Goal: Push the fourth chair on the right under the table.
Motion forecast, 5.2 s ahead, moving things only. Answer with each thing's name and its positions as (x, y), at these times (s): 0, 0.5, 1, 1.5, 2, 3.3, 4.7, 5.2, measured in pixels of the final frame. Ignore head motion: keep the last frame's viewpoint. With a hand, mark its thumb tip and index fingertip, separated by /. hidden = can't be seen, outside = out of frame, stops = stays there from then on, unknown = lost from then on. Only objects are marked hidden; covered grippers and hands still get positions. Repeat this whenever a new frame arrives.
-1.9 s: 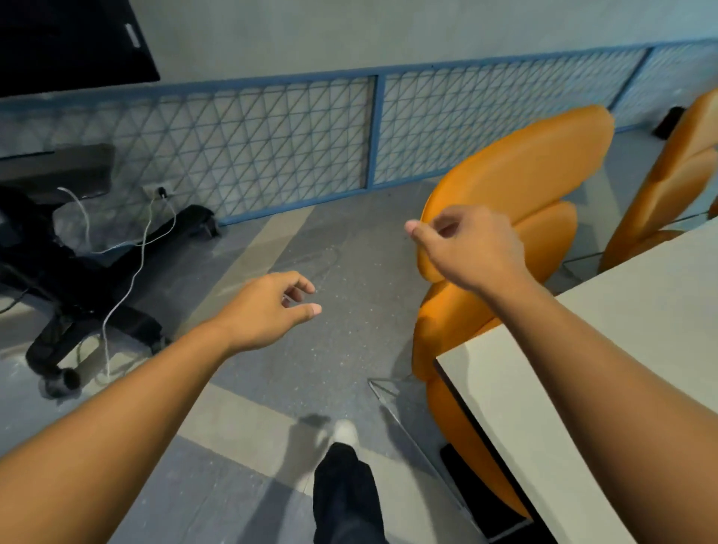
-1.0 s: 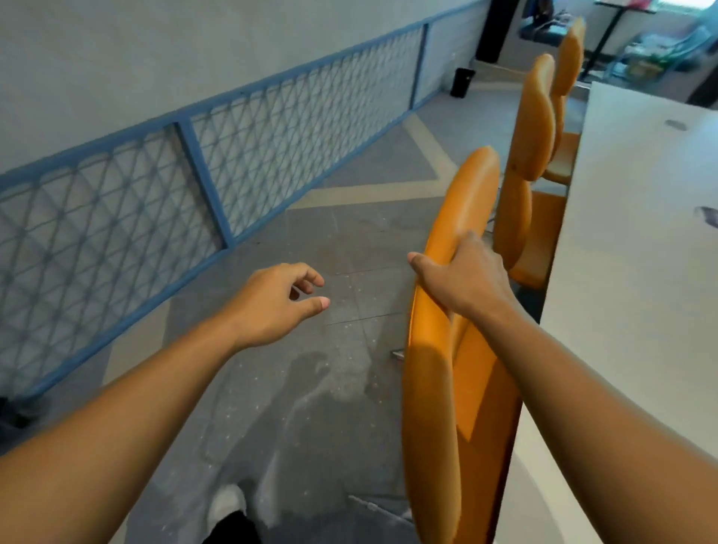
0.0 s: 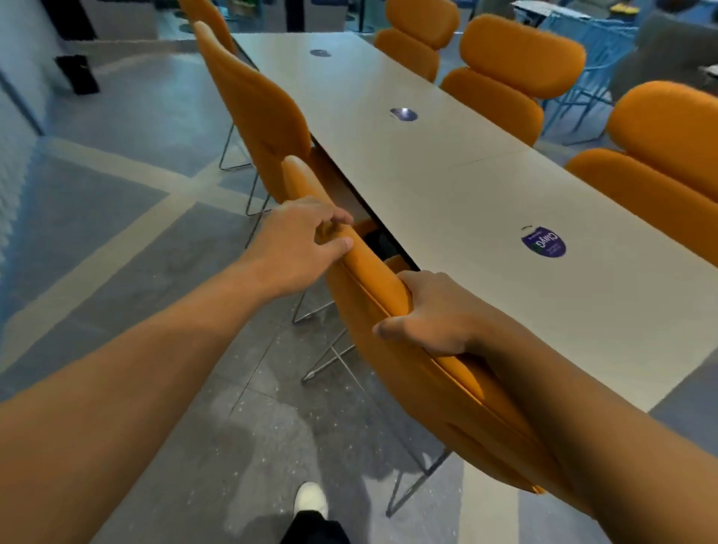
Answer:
orange padded chair: (409, 348) (400, 339) (404, 333) (400, 326) (396, 329) (399, 322) (407, 332) (411, 329)
left hand: (353, 236)/(352, 215) (401, 247)/(379, 259) (366, 270)/(373, 268) (358, 305)/(373, 251) (328, 291)/(346, 245) (327, 252)/(344, 218) (323, 257)/(346, 219) (302, 222)/(322, 194)
right hand: (368, 324)/(381, 285) (366, 322)/(384, 274) (367, 311)/(412, 314) (429, 373)/(509, 401) (396, 368)/(464, 402) (380, 319)/(444, 359) (374, 330)/(447, 349) (370, 303)/(415, 306)

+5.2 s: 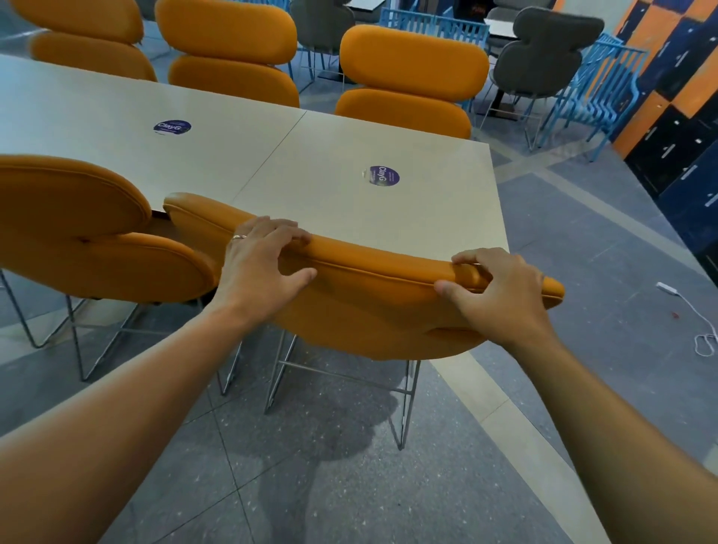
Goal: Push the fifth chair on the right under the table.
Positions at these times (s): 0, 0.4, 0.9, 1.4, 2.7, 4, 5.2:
orange padded chair: (79, 230) (79, 230) (79, 230) (79, 230) (41, 227) (71, 244) (117, 254)
left hand: (316, 266)/(307, 233) (155, 298)/(154, 278) outside outside outside outside outside
right hand: (437, 277)/(451, 258) (252, 332)/(256, 317) (46, 321)/(66, 298) outside/(31, 145) outside/(18, 166) outside outside

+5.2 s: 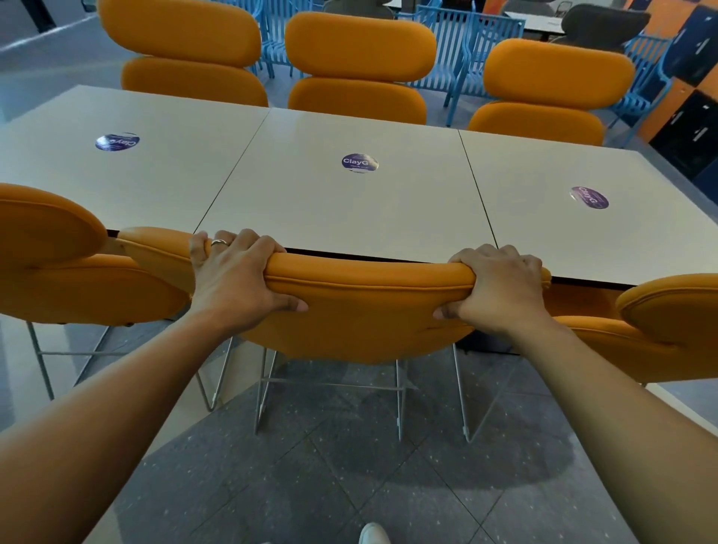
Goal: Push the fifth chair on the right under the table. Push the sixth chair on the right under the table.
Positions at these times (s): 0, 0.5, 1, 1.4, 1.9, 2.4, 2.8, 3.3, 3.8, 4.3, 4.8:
orange padded chair: (342, 305) (342, 313) outside stops
orange padded chair: (56, 258) (56, 258) (56, 258) (56, 258) (56, 258) (56, 258) outside outside outside outside outside
left hand: (312, 298)/(283, 251) (285, 285)/(266, 253) (190, 308)/(182, 295) outside outside outside outside outside outside outside outside
right hand: (430, 307)/(445, 264) (390, 280)/(395, 260) (286, 324)/(283, 313) (105, 381)/(117, 361) outside outside outside outside outside outside outside

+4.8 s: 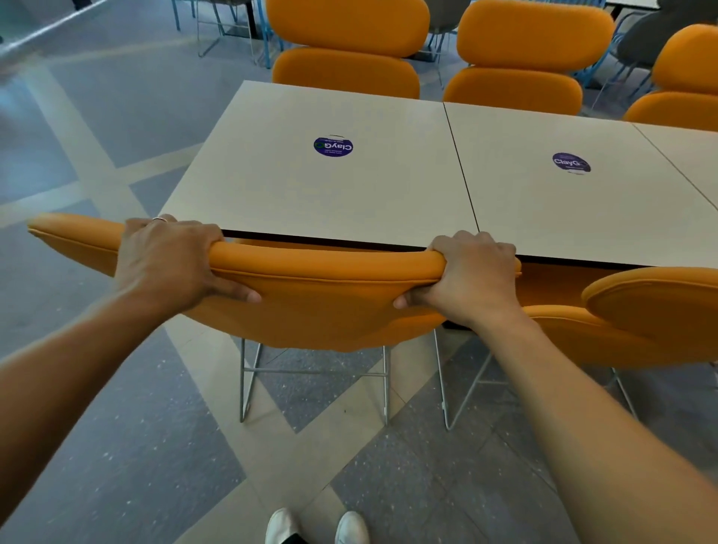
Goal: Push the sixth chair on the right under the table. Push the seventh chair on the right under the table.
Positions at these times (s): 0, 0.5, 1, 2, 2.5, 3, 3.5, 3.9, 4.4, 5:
orange padded chair: (297, 292) (298, 290) (291, 291) outside stops
left hand: (265, 294)/(220, 261) (266, 290)/(224, 256) (244, 291)/(206, 252) (115, 217)/(115, 210) outside outside (18, 99)/(21, 93) (81, 80)/(86, 78) (117, 27)/(122, 26) (205, 4)/(210, 4)
right hand: (388, 296)/(424, 261) (389, 293)/(422, 256) (371, 297)/(408, 260) (238, 236)/(265, 228) (35, 165)/(106, 177) (3, 120)/(66, 139) (93, 92)/(126, 103) (131, 85)/(149, 88) (150, 44)/(164, 46) (237, 18)/(248, 22)

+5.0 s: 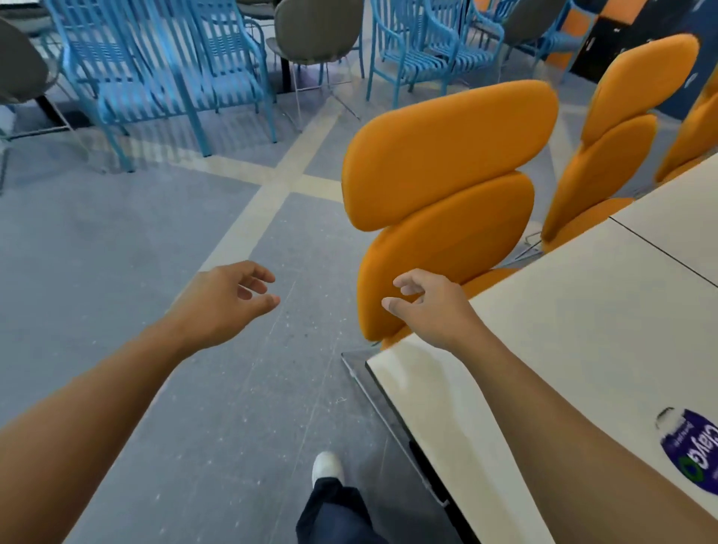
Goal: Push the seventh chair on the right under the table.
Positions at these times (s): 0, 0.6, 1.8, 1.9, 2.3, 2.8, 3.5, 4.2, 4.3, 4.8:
orange padded chair: (449, 207) (449, 207) (434, 238) (436, 233) (435, 241) (451, 241) (462, 254) (469, 255) stops
left hand: (280, 296)/(275, 280) (301, 160)/(301, 155) (422, 81)/(432, 80) (439, 79)/(451, 78) (477, 98)/(489, 102) (461, 85)/(459, 107) (423, 105)/(472, 118) (442, 97)/(487, 112) (440, 96)/(484, 111) (439, 95)/(480, 110)
right hand: (385, 295)/(393, 280) (416, 109)/(445, 118) (420, 91)/(441, 110) (415, 78)/(447, 111) (423, 90)/(451, 114) (427, 96)/(444, 125) (390, 129)/(400, 141) (407, 118)/(402, 123) stops

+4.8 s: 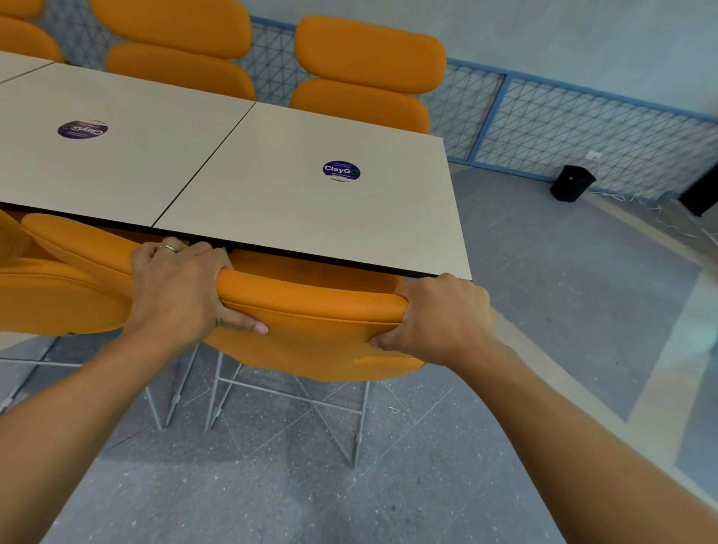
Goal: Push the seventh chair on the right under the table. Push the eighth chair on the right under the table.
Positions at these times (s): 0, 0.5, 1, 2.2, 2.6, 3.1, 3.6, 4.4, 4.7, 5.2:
orange padded chair: (280, 320) (292, 313) (290, 312) (324, 310) stops
orange padded chair: (39, 286) (39, 286) (39, 286) (39, 286) (39, 286) (39, 286) (39, 286) outside outside outside
left hand: (277, 328)/(230, 283) (322, 324)/(271, 278) (306, 324)/(257, 273) (7, 320)/(11, 318) outside outside outside outside outside outside
right hand: (370, 336)/(404, 315) (409, 324)/(444, 306) (394, 326)/(425, 303) (129, 339)/(150, 309) outside outside outside outside outside outside

